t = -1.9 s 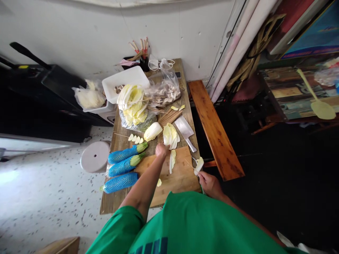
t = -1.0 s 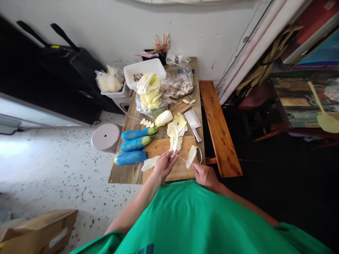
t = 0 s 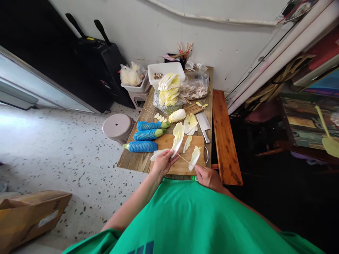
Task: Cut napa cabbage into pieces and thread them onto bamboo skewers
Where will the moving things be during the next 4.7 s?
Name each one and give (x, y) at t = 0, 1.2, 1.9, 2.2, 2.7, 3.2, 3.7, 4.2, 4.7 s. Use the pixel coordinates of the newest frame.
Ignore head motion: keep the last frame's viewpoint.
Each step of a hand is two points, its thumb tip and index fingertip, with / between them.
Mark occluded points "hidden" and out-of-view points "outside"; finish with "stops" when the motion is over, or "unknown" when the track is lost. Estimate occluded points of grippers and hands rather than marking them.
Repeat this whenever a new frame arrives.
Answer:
bamboo skewer: (185, 160) (187, 164) (185, 163) (206, 160) (209, 152) (203, 161) (192, 166) (190, 158) (190, 157)
small narrow cabbage leaf: (194, 158) (196, 163) (194, 161) (205, 151) (198, 153) (195, 168) (194, 179) (197, 176) (197, 171)
long cabbage leaf with thick white stem: (178, 138) (182, 142) (174, 147) (179, 165) (169, 160) (168, 167) (168, 170) (170, 167) (171, 163)
left hand: (174, 151)/(174, 150) (177, 154)/(177, 151) (175, 153)/(177, 155) (172, 165)/(173, 165) (172, 154)/(177, 152) (171, 160)/(176, 160) (169, 160)/(174, 160) (173, 159)/(175, 161) (173, 154)/(179, 153)
right hand: (197, 169)/(194, 171) (198, 174)/(196, 176) (198, 171)/(194, 172) (210, 166)/(204, 167) (211, 157)/(209, 155) (206, 167)/(199, 161) (196, 168)/(194, 170) (195, 163)/(186, 160) (196, 158)/(191, 160)

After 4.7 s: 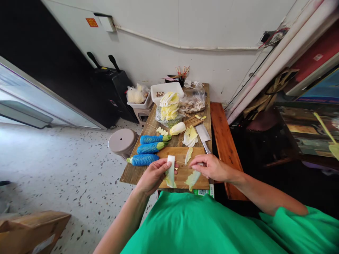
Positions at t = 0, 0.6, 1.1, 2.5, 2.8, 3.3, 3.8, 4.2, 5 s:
bamboo skewer: (188, 166) (184, 167) (184, 167) (186, 168) (184, 171) (190, 178) (188, 178) (190, 180) (188, 171)
small narrow cabbage leaf: (193, 179) (195, 181) (195, 182) (194, 186) (198, 192) (207, 197) (216, 199) (220, 199) (211, 186)
long cabbage leaf with thick white stem: (171, 171) (168, 174) (168, 174) (173, 173) (171, 180) (177, 185) (178, 186) (179, 188) (176, 184)
left hand: (172, 164)/(177, 163) (170, 164)/(174, 167) (170, 165)/(174, 169) (176, 169)/(179, 168) (175, 174)/(177, 176) (180, 182)/(184, 182) (179, 183)/(184, 180) (181, 185)/(187, 182) (178, 176)/(183, 178)
right hand: (193, 167)/(188, 169) (191, 169)/(186, 171) (190, 170)/(186, 173) (188, 170)/(184, 173) (189, 176)/(179, 173) (193, 184)/(184, 181) (196, 184)/(185, 179) (197, 185)/(185, 181) (190, 172)/(187, 173)

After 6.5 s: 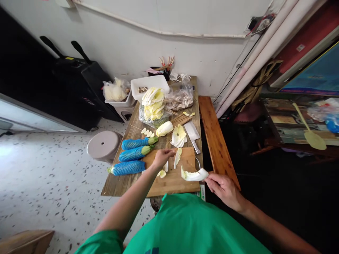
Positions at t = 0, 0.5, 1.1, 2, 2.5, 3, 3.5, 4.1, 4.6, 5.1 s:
bamboo skewer: (199, 167) (207, 155) (205, 163) (197, 180) (179, 187) (179, 189) (181, 189) (180, 191) (180, 194) (180, 190)
small narrow cabbage leaf: (166, 166) (166, 166) (166, 154) (164, 168) (163, 187) (159, 192) (162, 191) stops
long cabbage leaf with thick white stem: (194, 175) (210, 160) (203, 169) (195, 186) (180, 208) (185, 201) (187, 201) (188, 204) (189, 207) (188, 203)
left hand: (176, 152)/(175, 153) (178, 138)/(174, 139) (173, 163)/(171, 162) unknown
right hand: (206, 179)/(209, 190) (218, 164)/(214, 168) (210, 169)/(208, 174) (203, 187)/(201, 190) (188, 203)/(197, 208) (190, 197)/(194, 202) (191, 196)/(197, 202) (192, 198)/(202, 205) (194, 200)/(207, 207) (193, 195)/(206, 203)

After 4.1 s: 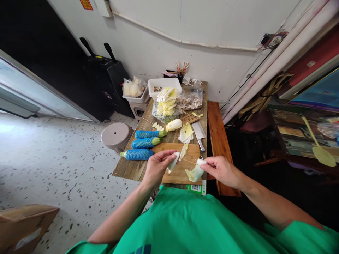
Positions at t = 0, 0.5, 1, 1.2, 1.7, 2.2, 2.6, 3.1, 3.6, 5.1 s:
bamboo skewer: (190, 162) (191, 163) (191, 160) (190, 159) (187, 159) (188, 162) (189, 163) (190, 162) (197, 165) (218, 158)
small narrow cabbage leaf: (173, 162) (176, 164) (176, 161) (174, 161) (170, 162) (173, 162) (178, 164) (179, 165) (174, 171) hidden
long cabbage leaf with thick white stem: (196, 171) (197, 173) (196, 170) (196, 169) (192, 170) (192, 175) (190, 176) (191, 174) (200, 179) (217, 168)
left hand: (176, 156)/(177, 152) (175, 156)/(177, 158) (177, 155)/(179, 158) (177, 155)/(180, 159) (174, 156)/(176, 160) (176, 159)/(178, 164) (182, 161)/(184, 167) (183, 160)/(185, 166) (176, 163)/(178, 164) (181, 146)/(178, 141)
right hand: (200, 166)/(207, 174) (202, 167)/(211, 175) (201, 164)/(211, 172) (200, 163)/(210, 171) (196, 163)/(205, 171) (197, 165)/(205, 174) (195, 166)/(203, 175) (196, 165)/(205, 174) (206, 170)/(213, 181) (226, 162)/(226, 172)

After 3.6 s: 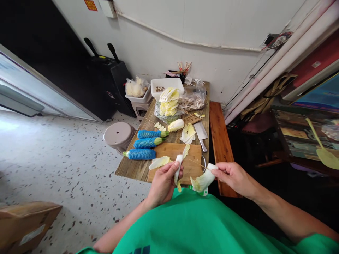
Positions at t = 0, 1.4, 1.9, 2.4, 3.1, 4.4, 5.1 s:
bamboo skewer: (201, 165) (221, 159) (216, 157) (218, 162) (210, 161) (203, 161) (205, 154)
small narrow cabbage leaf: (177, 171) hidden (175, 146) stops
long cabbage leaf with thick white stem: (204, 179) (220, 168) (216, 166) (216, 171) (202, 174) (196, 169) (199, 162)
thin pale yellow cabbage leaf: (186, 151) (186, 151) (189, 150) (191, 153) (186, 159) (164, 162) (164, 162)
left hand: (180, 163)/(182, 165) (183, 146)/(181, 141) (184, 154)/(183, 154) (187, 158)/(184, 157) (180, 154)/(180, 154) (159, 158)/(161, 158) (164, 160)/(163, 161)
right hand: (210, 171)/(217, 182) (229, 163)/(230, 173) (223, 161)/(223, 170) (224, 167)/(225, 176) (211, 169)/(212, 177) (202, 166)/(205, 173) (205, 159)/(208, 167)

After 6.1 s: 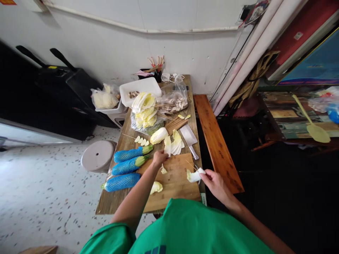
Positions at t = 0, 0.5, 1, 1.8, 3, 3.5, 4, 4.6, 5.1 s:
bamboo skewer: (197, 168) (169, 196) (161, 220) (158, 252) (163, 252) outside outside outside outside
long cabbage leaf with thick white stem: (195, 176) (177, 201) (158, 232) outside outside outside outside outside outside
broad cabbage leaf: (167, 145) (155, 190) (123, 228) outside outside outside outside outside outside
left hand: (170, 154)/(169, 153) (157, 207)/(155, 193) (127, 245)/(125, 218) outside outside outside outside outside outside
right hand: (200, 174)/(204, 182) (180, 204)/(188, 210) (162, 231)/(170, 232) outside outside outside outside outside outside

